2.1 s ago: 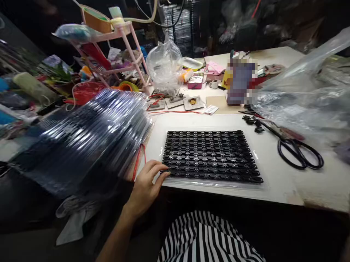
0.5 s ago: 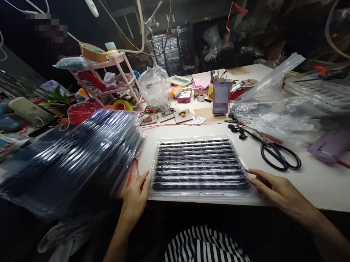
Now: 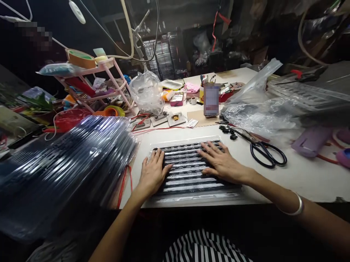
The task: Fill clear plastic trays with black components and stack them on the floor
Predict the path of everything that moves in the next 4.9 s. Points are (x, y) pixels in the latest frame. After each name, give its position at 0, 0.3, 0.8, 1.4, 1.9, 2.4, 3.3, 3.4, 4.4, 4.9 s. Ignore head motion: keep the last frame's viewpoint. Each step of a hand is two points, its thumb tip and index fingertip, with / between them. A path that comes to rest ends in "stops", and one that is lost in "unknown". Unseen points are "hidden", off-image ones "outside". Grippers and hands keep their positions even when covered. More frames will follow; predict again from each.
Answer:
clear tray full of black components: (191, 171) (188, 169) (189, 169) (188, 171) (195, 194) (203, 182) (190, 167) (191, 167) (189, 170) (232, 213)
clear ribbed plastic tray lid: (191, 170) (189, 168) (189, 168) (188, 169) (195, 192) (203, 180) (190, 170) (191, 170) (188, 172) (233, 216)
left hand: (158, 163)/(153, 152) (160, 166)/(153, 153) (140, 160)/(139, 153) (158, 165)/(153, 153) (132, 211)/(144, 193) (130, 187)/(137, 176) (163, 163)/(159, 151) (169, 171)/(161, 152) (151, 166)/(146, 154) unknown
right hand: (192, 169)/(188, 150) (189, 172)/(184, 153) (204, 159)/(203, 148) (187, 167)/(183, 148) (243, 189)/(224, 175) (247, 175)/(232, 164) (183, 163)/(179, 150) (179, 165)/(176, 149) (197, 155)/(197, 143) (295, 249)/(297, 226)

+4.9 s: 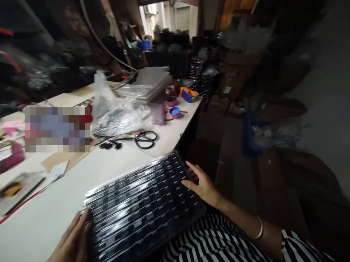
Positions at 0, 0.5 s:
clear tray full of black components: (142, 207) (184, 174)
clear ribbed plastic tray lid: (142, 210) (184, 175)
right hand: (173, 183)/(170, 167) (194, 151)/(191, 153)

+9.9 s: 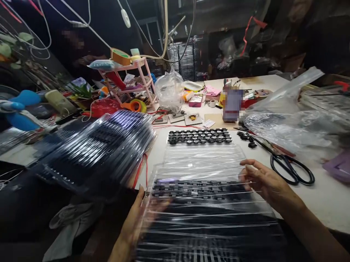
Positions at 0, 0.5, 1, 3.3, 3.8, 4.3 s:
clear tray with a few black strips: (205, 222) (199, 206) (195, 224) (199, 212) (198, 212) (196, 212)
empty clear ribbed plastic tray: (205, 213) (180, 145) (96, 143) (99, 149) stops
black component strip: hidden hidden (163, 183) (180, 142) (167, 141) (171, 136)
left hand: (139, 189)/(151, 192) (143, 204)/(149, 197) (145, 203)/(151, 198) (149, 195)/(158, 200) unknown
right hand: (233, 166)/(228, 165) (219, 135)/(218, 134) (111, 97)/(115, 105) (169, 142)/(169, 144) (157, 142)/(155, 144) (160, 138)/(159, 139)

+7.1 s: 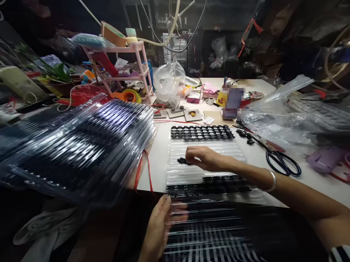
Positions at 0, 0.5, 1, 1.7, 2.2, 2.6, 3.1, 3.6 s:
black component strip: (187, 161) (180, 134) (179, 133) (179, 136) stops
black component strip: (177, 188) (176, 186) (176, 187) (179, 181) (194, 137) (200, 136) (198, 138) (196, 139)
right hand: (176, 159)/(178, 165) (167, 137)/(168, 140) (166, 139)/(162, 138) (165, 177)/(165, 179) (177, 139)/(179, 144) (193, 139)/(195, 143) (170, 140)/(161, 138) (185, 158)/(184, 161)

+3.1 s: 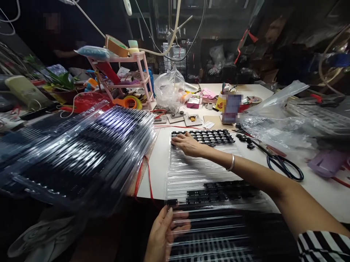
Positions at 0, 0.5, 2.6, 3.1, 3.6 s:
small black component: hidden hidden (240, 136) (226, 141) (228, 143)
right hand: (171, 145)/(162, 143) (187, 163)/(185, 166) (228, 140)/(227, 146) (213, 143)/(214, 146) (219, 145)/(215, 144)

